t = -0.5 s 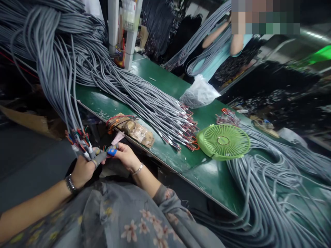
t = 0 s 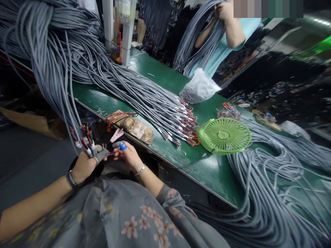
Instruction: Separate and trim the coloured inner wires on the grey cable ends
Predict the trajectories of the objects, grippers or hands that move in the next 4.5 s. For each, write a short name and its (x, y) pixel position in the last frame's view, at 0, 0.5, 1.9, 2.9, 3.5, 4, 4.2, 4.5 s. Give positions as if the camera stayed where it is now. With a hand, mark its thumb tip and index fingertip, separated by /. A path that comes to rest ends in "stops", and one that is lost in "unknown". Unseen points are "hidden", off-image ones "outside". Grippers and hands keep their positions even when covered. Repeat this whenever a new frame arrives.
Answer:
bunch of grey cables with coloured wire ends: (90, 149) (93, 148) (82, 148) (91, 136) (86, 140) (90, 139) (89, 140) (80, 144)
left hand: (110, 151)/(105, 159) (114, 156)/(106, 162) (106, 149)/(98, 160) (114, 147)/(104, 152) (112, 146)/(102, 153) (113, 145)/(104, 151) (112, 146)/(103, 152) (107, 147)/(98, 155)
right hand: (112, 144)/(114, 148) (104, 151)/(113, 151) (116, 136)/(119, 143) (119, 122)/(112, 134) (115, 127)/(112, 138) (114, 122)/(112, 134) (119, 121)/(112, 134) (116, 126)/(114, 135)

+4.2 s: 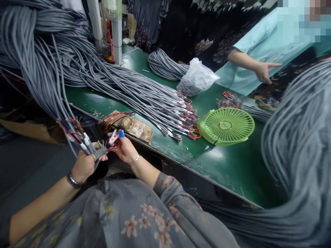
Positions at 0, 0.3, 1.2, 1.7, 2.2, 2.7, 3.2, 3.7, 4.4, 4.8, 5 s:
bunch of grey cables with coloured wire ends: (87, 145) (78, 150) (83, 147) (81, 152) (90, 153) (85, 150) (86, 147) (90, 146) (87, 148) (80, 151) (82, 148)
left hand: (111, 149)/(103, 156) (106, 150)/(98, 159) (107, 148)/(101, 154) (106, 152)/(98, 160) (111, 157)/(105, 163) (110, 152)/(102, 159) (112, 149)/(105, 156) (111, 150)/(105, 156) (110, 151)/(103, 157) (106, 150)/(100, 157) (108, 148)/(101, 153)
right hand: (116, 122)/(110, 137) (114, 128)/(113, 137) (115, 123)/(112, 135) (107, 141)/(110, 150) (99, 149)/(110, 151) (102, 147)/(111, 151) (117, 127)/(115, 141) (116, 124)/(111, 135) (116, 123)/(111, 136) (114, 127)/(112, 138) (117, 126)/(113, 139)

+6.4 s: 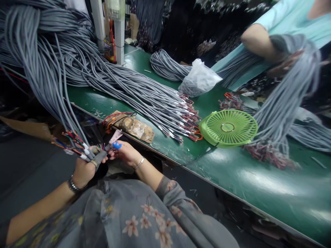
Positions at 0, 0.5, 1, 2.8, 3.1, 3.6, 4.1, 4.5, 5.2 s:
bunch of grey cables with coloured wire ends: (85, 152) (94, 151) (92, 149) (84, 151) (83, 150) (88, 143) (91, 143) (82, 148) (88, 144)
left hand: (107, 151)/(101, 158) (109, 159)/(106, 164) unknown
right hand: (107, 140)/(109, 149) (103, 152)/(110, 153) (100, 150)/(109, 153) (98, 150)/(107, 153) (107, 141)/(113, 149) (117, 128)/(114, 141) (115, 127)/(110, 134) (114, 129)/(112, 138) (113, 127)/(111, 134)

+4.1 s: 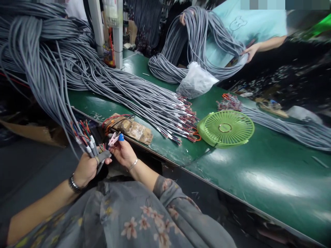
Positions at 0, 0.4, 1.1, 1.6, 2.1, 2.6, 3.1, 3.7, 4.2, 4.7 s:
bunch of grey cables with coloured wire ends: (90, 146) (82, 150) (88, 146) (78, 151) (81, 150) (83, 150) (85, 150) (82, 151) (112, 161) (87, 173)
left hand: (112, 153)/(106, 157) (109, 154)/(102, 160) (111, 151)/(104, 155) (104, 154)/(98, 155) (106, 151)/(101, 153) (107, 150)/(102, 152) (107, 151)/(102, 153) (107, 153)/(105, 150) (120, 169)/(119, 164) unknown
right hand: (115, 129)/(109, 137) (113, 131)/(112, 140) (112, 129)/(111, 137) (112, 131)/(113, 141) (110, 133)/(113, 142) (113, 130)/(113, 141) (115, 128)/(112, 139) (117, 139)/(119, 148) (114, 169)/(113, 169) (116, 171)/(113, 172)

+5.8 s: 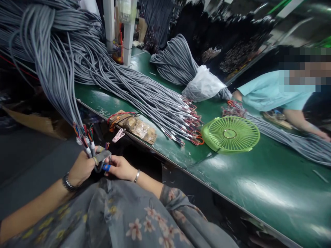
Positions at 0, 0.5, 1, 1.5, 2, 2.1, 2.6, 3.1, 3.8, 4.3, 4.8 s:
bunch of grey cables with coloured wire ends: (89, 147) (100, 152) (97, 153) (93, 150) (92, 150) (90, 150) (91, 150) (89, 147) (93, 151) (93, 151) (87, 151)
left hand: (113, 153)/(105, 161) (116, 160)/(107, 162) (117, 161)/(105, 169) (113, 157)/(104, 166) (114, 155)/(106, 165) (113, 153)/(106, 163) (114, 154)/(106, 163) (113, 154)/(104, 165) (116, 158)/(106, 168) (115, 158)/(106, 168) (112, 155)/(104, 165)
right hand: (95, 168)/(105, 165) (100, 152)/(113, 154) (104, 150)/(115, 155) (107, 149)/(113, 152) (102, 153)/(112, 155) (103, 152)/(113, 155) (104, 150)/(116, 153) (105, 152)/(111, 152) (102, 152)/(108, 154) stops

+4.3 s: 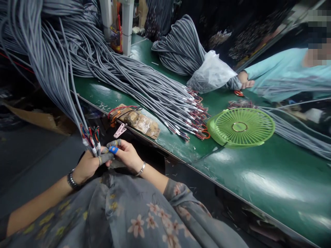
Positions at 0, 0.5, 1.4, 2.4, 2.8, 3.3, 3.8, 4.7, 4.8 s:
bunch of grey cables with coloured wire ends: (94, 147) (88, 147) (91, 148) (92, 148) (94, 148) (91, 145) (85, 141) (97, 128) (98, 129)
left hand: (117, 154)/(108, 164) (113, 151)/(106, 161) (113, 152)/(107, 161) (113, 155)/(106, 164) (113, 157)/(105, 166) (113, 155)/(104, 163) (112, 152)/(104, 158) (117, 146)/(109, 149) (117, 146)/(109, 149)
right hand: (102, 149)/(111, 148) (103, 148)/(112, 149) (100, 147)/(111, 148) (105, 141)/(114, 148) (99, 148)/(112, 149) (109, 141)/(115, 148) (119, 126)/(123, 138) (121, 118)/(113, 130) (120, 117)/(113, 128)

